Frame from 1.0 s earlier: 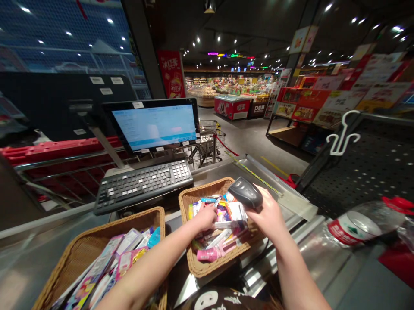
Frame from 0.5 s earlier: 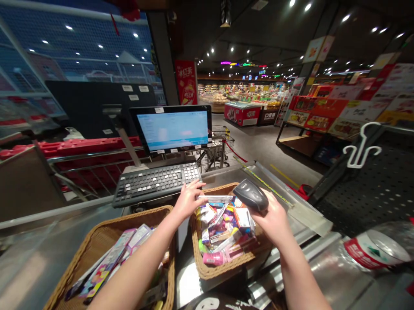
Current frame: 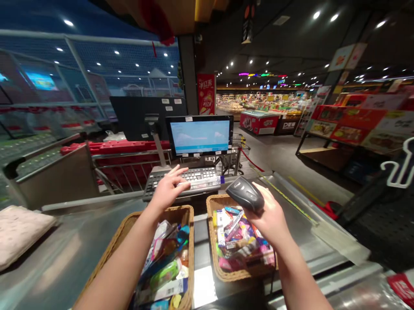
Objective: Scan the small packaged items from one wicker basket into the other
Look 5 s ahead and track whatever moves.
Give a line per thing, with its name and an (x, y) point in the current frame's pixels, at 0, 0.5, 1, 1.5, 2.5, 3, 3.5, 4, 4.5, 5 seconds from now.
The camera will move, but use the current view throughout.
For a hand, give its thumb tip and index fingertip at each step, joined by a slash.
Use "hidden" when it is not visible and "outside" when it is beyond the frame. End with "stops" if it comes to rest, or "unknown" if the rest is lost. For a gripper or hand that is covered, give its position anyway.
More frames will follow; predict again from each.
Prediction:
black handheld barcode scanner: (245, 195) (211, 203) (198, 214) (196, 220) (195, 223) (198, 224) (252, 213) (276, 212) (280, 207) (281, 207)
white stick packet with blue end: (207, 182) (175, 185) (164, 189) (163, 193) (141, 230) (144, 238) hidden hidden hidden hidden
left hand: (190, 184)/(187, 189) (155, 190)/(154, 195) (142, 195)/(142, 199) (141, 199)/(141, 204) (129, 229)/(129, 236) (128, 239)/(128, 237) (193, 222)/(194, 216) (228, 250)/(231, 235) (228, 256)/(233, 242) (236, 236)/(237, 235)
right hand: (246, 207)/(246, 192) (216, 218)/(210, 204) (203, 230)/(195, 216) (204, 236)/(193, 222) (202, 239)/(193, 224) (204, 239)/(196, 223) (251, 228)/(253, 210) (276, 227)/(277, 208) (281, 221)/(279, 205) (282, 220)/(280, 205)

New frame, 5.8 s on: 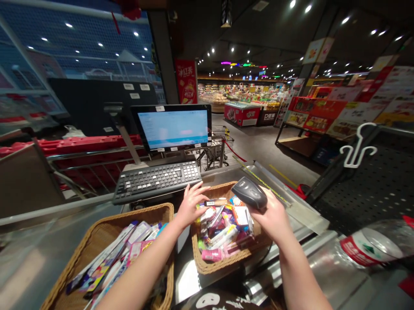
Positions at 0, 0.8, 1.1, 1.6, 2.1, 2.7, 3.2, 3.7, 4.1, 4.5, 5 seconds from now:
black handheld barcode scanner: (250, 193) (187, 201) (175, 207) (166, 213) (163, 217) (161, 223) (159, 232) (163, 236) (203, 223) (244, 213) (254, 212)
small tan snack stick with barcode: (216, 203) (166, 192) (154, 192) (144, 193) (140, 199) (140, 214) (146, 236) (152, 258) (154, 266) stops
left hand: (206, 206)/(208, 203) (156, 198)/(158, 194) (144, 198)/(145, 195) (133, 200)/(135, 196) (129, 206)/(131, 202) (129, 222)/(131, 217) (136, 242)/(140, 237) (146, 260)/(149, 256) (150, 251)/(152, 246) (177, 237)/(179, 233) (221, 239)/(223, 233)
right hand: (250, 206)/(251, 190) (194, 215)/(187, 200) (183, 222)/(174, 208) (175, 228)/(164, 214) (171, 231)/(160, 217) (168, 239)/(159, 226) (166, 247)/(157, 234) (170, 253)/(161, 236) (207, 241)/(203, 224) (243, 230)/(242, 212) (253, 225)/(253, 208)

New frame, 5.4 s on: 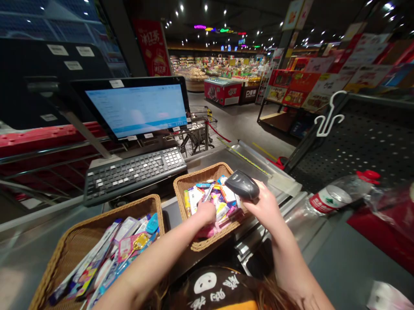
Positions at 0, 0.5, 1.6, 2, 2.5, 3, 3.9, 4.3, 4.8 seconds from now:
black handheld barcode scanner: (243, 185) (241, 184) (171, 205) (152, 220) (140, 232) (135, 239) (135, 241) (134, 245) (130, 251)
white stick packet with blue end: (208, 195) (213, 190) (120, 187) (92, 197) (81, 205) (80, 206) (76, 210) (79, 210) (79, 213)
left hand: (214, 222)/(213, 218) (206, 194)/(205, 198) (99, 202)/(106, 212) (67, 213)/(79, 221) (57, 222)/(71, 226) (54, 225)/(70, 228) (51, 229)/(66, 233) (53, 229)/(70, 230) (54, 232)/(69, 233)
right hand: (243, 198)/(241, 185) (241, 195)/(240, 181) (178, 223)/(168, 208) (162, 237)/(151, 223) (151, 250)/(135, 235) (147, 255)/(129, 242) (149, 259)/(129, 241) (146, 264)/(125, 248) (142, 268)/(122, 249)

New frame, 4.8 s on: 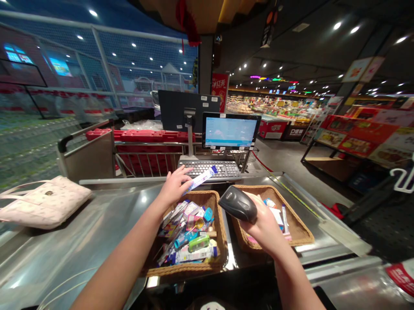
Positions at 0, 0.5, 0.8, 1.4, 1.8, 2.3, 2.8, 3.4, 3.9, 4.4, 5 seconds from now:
black handheld barcode scanner: (238, 204) (235, 204) (233, 206) (230, 211) (238, 213) (292, 211) (322, 208) (330, 208) (325, 207) (319, 206) (289, 191)
white stick packet with blue end: (203, 177) (201, 179) (198, 186) (197, 223) (187, 236) stops
white and orange chocolate box: (276, 216) (276, 216) (276, 216) (276, 216) (276, 216) (276, 216) (276, 216) (276, 216) (277, 218) (270, 212) (245, 184)
left hand: (192, 182)/(193, 187) (190, 184)/(189, 190) (187, 191)/(187, 197) (188, 222)/(186, 230) (186, 220)/(189, 219) (211, 211)/(211, 208) (266, 223)/(265, 199) (270, 209)/(268, 212) (273, 225)/(277, 208) (267, 219)/(267, 203) (243, 195)/(241, 175)
right hand: (243, 217)/(235, 201) (240, 218)/(233, 203) (238, 219)/(231, 203) (233, 225)/(228, 207) (240, 227)/(236, 211) (291, 223)/(290, 214) (319, 218)/(318, 211) (327, 217)/(325, 207) (323, 215)/(321, 205) (317, 214)/(316, 204) (290, 201)/(287, 190)

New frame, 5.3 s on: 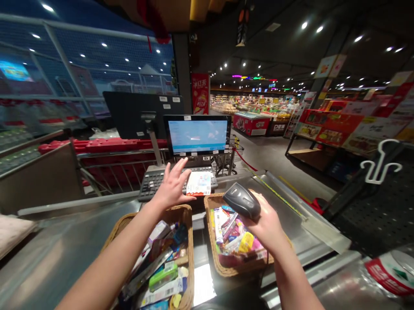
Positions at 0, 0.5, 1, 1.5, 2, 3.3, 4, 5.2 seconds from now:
black handheld barcode scanner: (242, 200) (214, 193) (200, 194) (198, 197) (191, 203) (206, 207) (259, 199) (273, 197)
white and orange chocolate box: (199, 183) (175, 176) (162, 176) (158, 178) (150, 190) (174, 246) hidden hidden
left hand: (195, 196)/(192, 174) (170, 187)/(166, 165) (159, 187)/(152, 166) (156, 190)/(147, 169) (149, 203)/(140, 181) (157, 240)/(159, 231) (207, 228)/(212, 209) (246, 231)/(247, 236)
right hand: (246, 214)/(241, 198) (217, 206)/(214, 192) (203, 208)/(200, 202) (201, 213)/(198, 205) (194, 217)/(194, 212) (207, 222)/(207, 216) (257, 212)/(258, 209) (274, 209)/(272, 202)

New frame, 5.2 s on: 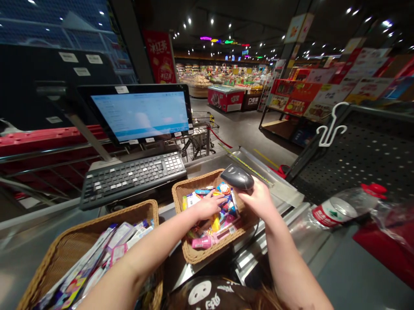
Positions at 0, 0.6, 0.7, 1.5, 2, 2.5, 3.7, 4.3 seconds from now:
black handheld barcode scanner: (237, 178) (236, 179) (236, 179) (237, 178) (236, 178) (239, 179) (195, 188) (175, 204)
small yellow candy pack: (215, 223) (215, 223) (215, 223) (220, 213) (220, 209) (221, 210) (146, 181) (111, 187)
left hand: (217, 213)/(219, 217) (205, 229)/(221, 217) (205, 230)/(224, 219) (216, 213)/(218, 213) (218, 202)/(219, 198) (215, 208)/(215, 208) (142, 183)/(144, 181) (113, 189)/(114, 186)
right hand: (238, 191)/(237, 184) (236, 192)/(235, 186) (236, 192)/(236, 186) (238, 192)/(237, 186) (236, 191)/(236, 187) (240, 193)/(238, 185) (198, 204)/(196, 196) (180, 223)/(177, 212)

